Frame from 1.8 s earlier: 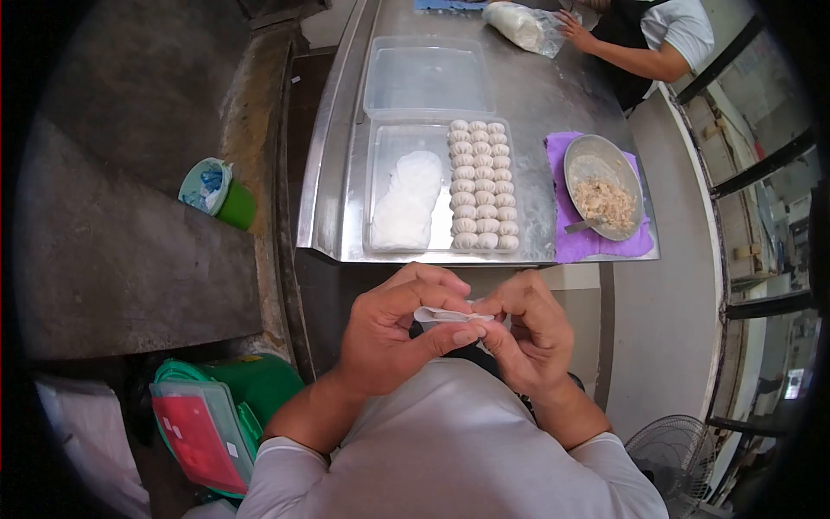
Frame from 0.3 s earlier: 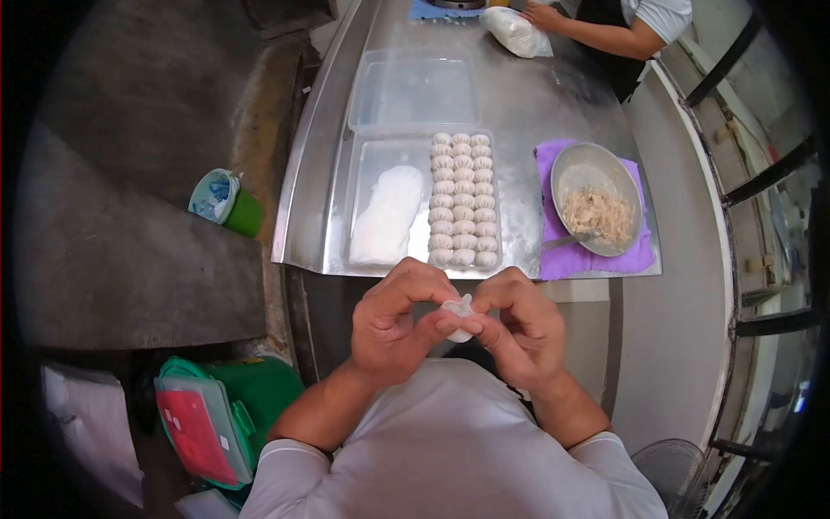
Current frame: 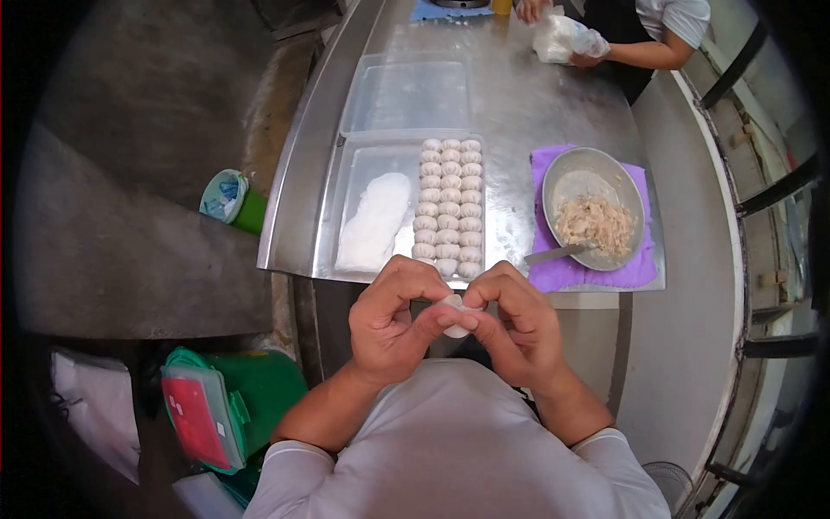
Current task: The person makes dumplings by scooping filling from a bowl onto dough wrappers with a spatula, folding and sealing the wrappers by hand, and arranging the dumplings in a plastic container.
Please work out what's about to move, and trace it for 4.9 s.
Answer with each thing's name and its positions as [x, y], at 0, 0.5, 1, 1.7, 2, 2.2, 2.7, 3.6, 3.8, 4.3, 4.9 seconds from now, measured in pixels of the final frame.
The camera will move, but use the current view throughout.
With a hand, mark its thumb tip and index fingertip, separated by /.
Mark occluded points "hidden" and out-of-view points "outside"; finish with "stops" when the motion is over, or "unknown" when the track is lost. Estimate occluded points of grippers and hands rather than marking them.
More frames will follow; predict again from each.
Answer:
white pleated dumpling: [455, 318] [475, 284] [413, 245] [416, 227] [412, 227] [411, 227] [406, 196] [418, 146] stops
left hand: [452, 310]/[447, 293] [471, 271]/[469, 259] [399, 216]/[423, 221] [411, 225]/[418, 205] [410, 224]/[415, 206] [409, 222]/[413, 205] [408, 201]/[410, 178] [410, 150]/[415, 137] [412, 151]/[414, 134] [351, 181]/[347, 169] [363, 202]/[367, 187]
right hand: [465, 318]/[467, 305] [484, 279]/[484, 261] [422, 257]/[422, 230] [431, 209]/[431, 234] [429, 211]/[431, 234] [429, 211]/[428, 236] [420, 183]/[429, 203] [442, 218]/[442, 224] [440, 220]/[440, 226] [391, 169]/[389, 160] [386, 166]/[390, 159]

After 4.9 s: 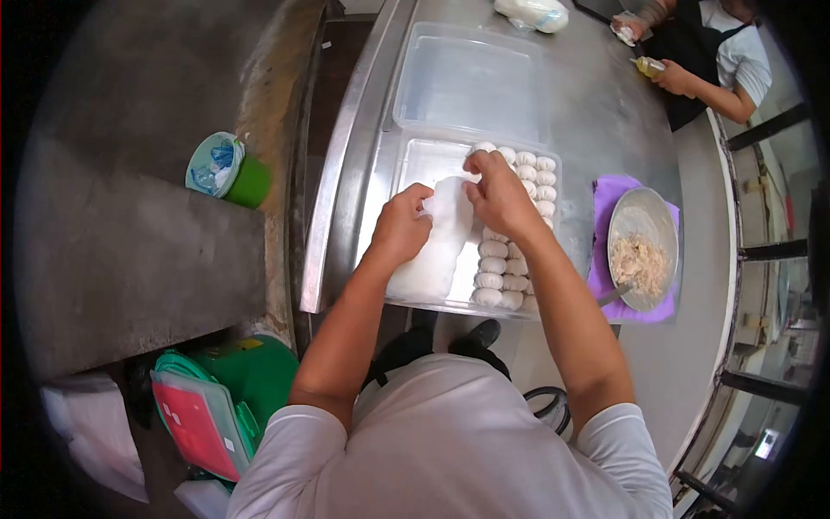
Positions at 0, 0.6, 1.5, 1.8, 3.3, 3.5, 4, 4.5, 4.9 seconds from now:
white dough wrapper / dumpling: [447, 201] [434, 209] [518, 218] [614, 319] [635, 326] [634, 324] [636, 322] [641, 328] [645, 327]
flat metal spatula: [615, 295] [615, 295] [615, 295] hidden [654, 332] [642, 291] [640, 316] [648, 330] [649, 333]
left hand: [426, 217]/[430, 197] [417, 219]/[425, 197] [507, 218]/[506, 196] [628, 310]/[629, 292] [631, 326]/[644, 320] [628, 300]/[637, 289] [620, 320]/[632, 315] [631, 330]/[646, 325] [632, 330]/[647, 325]
right hand: [466, 181]/[472, 173] [440, 220]/[448, 201] [545, 213]/[532, 199] [641, 287]/[620, 276] [659, 320]/[646, 307] [658, 320]/[645, 306] [660, 318]/[648, 304] [662, 326]/[651, 314] [668, 326]/[655, 313]

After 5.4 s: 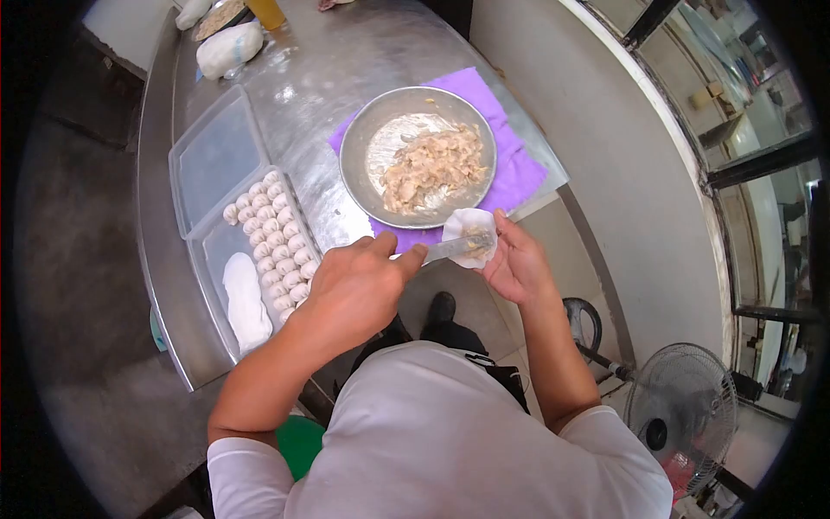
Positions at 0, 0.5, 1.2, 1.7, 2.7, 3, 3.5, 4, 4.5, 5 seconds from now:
white dough wrapper / dumpling: [469, 237] [456, 233] [364, 306] [286, 391] [221, 452] [218, 455] [216, 445] [222, 442] [222, 443] [181, 451]
flat metal spatula: [447, 248] [374, 228] stops
left hand: [390, 279]/[421, 249] [442, 233]/[449, 219] [403, 329]/[375, 275] [315, 413]/[287, 374] [241, 459]/[218, 440] [240, 464]/[214, 445] [234, 455]/[215, 442] [237, 460]/[220, 441] [234, 457]/[217, 438] [190, 459]/[175, 448]
right hand: [499, 211]/[465, 212] [487, 212]/[455, 207] [399, 327]/[387, 264] [337, 404]/[316, 367] [231, 451]/[225, 443] [229, 455]/[223, 449] [231, 454]/[224, 450] [239, 447]/[232, 443] [237, 450]/[231, 445] [186, 454]/[181, 449]

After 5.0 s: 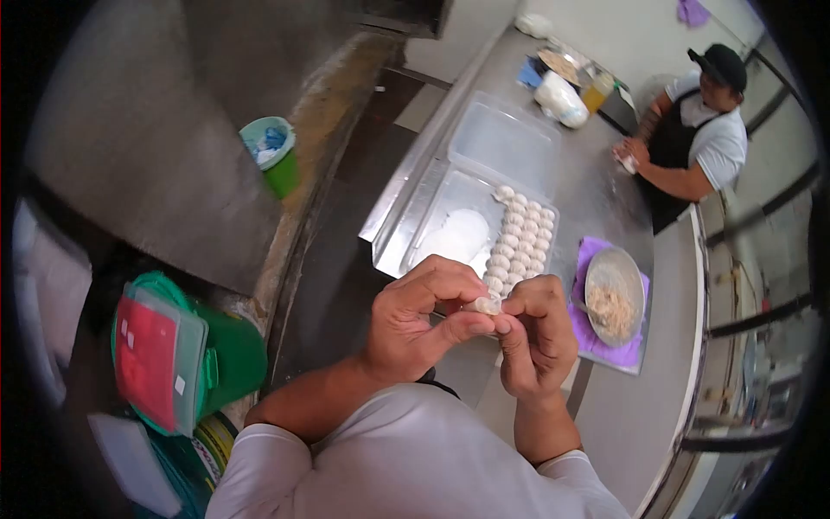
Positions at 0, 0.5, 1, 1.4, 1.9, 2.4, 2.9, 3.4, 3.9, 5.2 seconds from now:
white dough wrapper / dumpling: [486, 305] [385, 244] [263, 169] [233, 170] [391, 211] [619, 348] [632, 394] [636, 380] [614, 332] [615, 370]
left hand: [483, 322]/[477, 294] [378, 261]/[366, 236] [250, 182]/[249, 170] [221, 185]/[216, 168] [369, 225]/[366, 210] [612, 357]/[614, 348] [672, 324]/[677, 312] [640, 369]/[636, 380] [615, 322]/[615, 316] [612, 385]/[625, 365]
right hand: [496, 315]/[503, 305] [394, 250]/[400, 238] [268, 179]/[273, 168] [238, 181]/[245, 171] [396, 226]/[399, 221] [616, 363]/[627, 357] [634, 396]/[637, 393] [640, 389]/[648, 383] [632, 341]/[624, 336] [627, 370]/[609, 372]

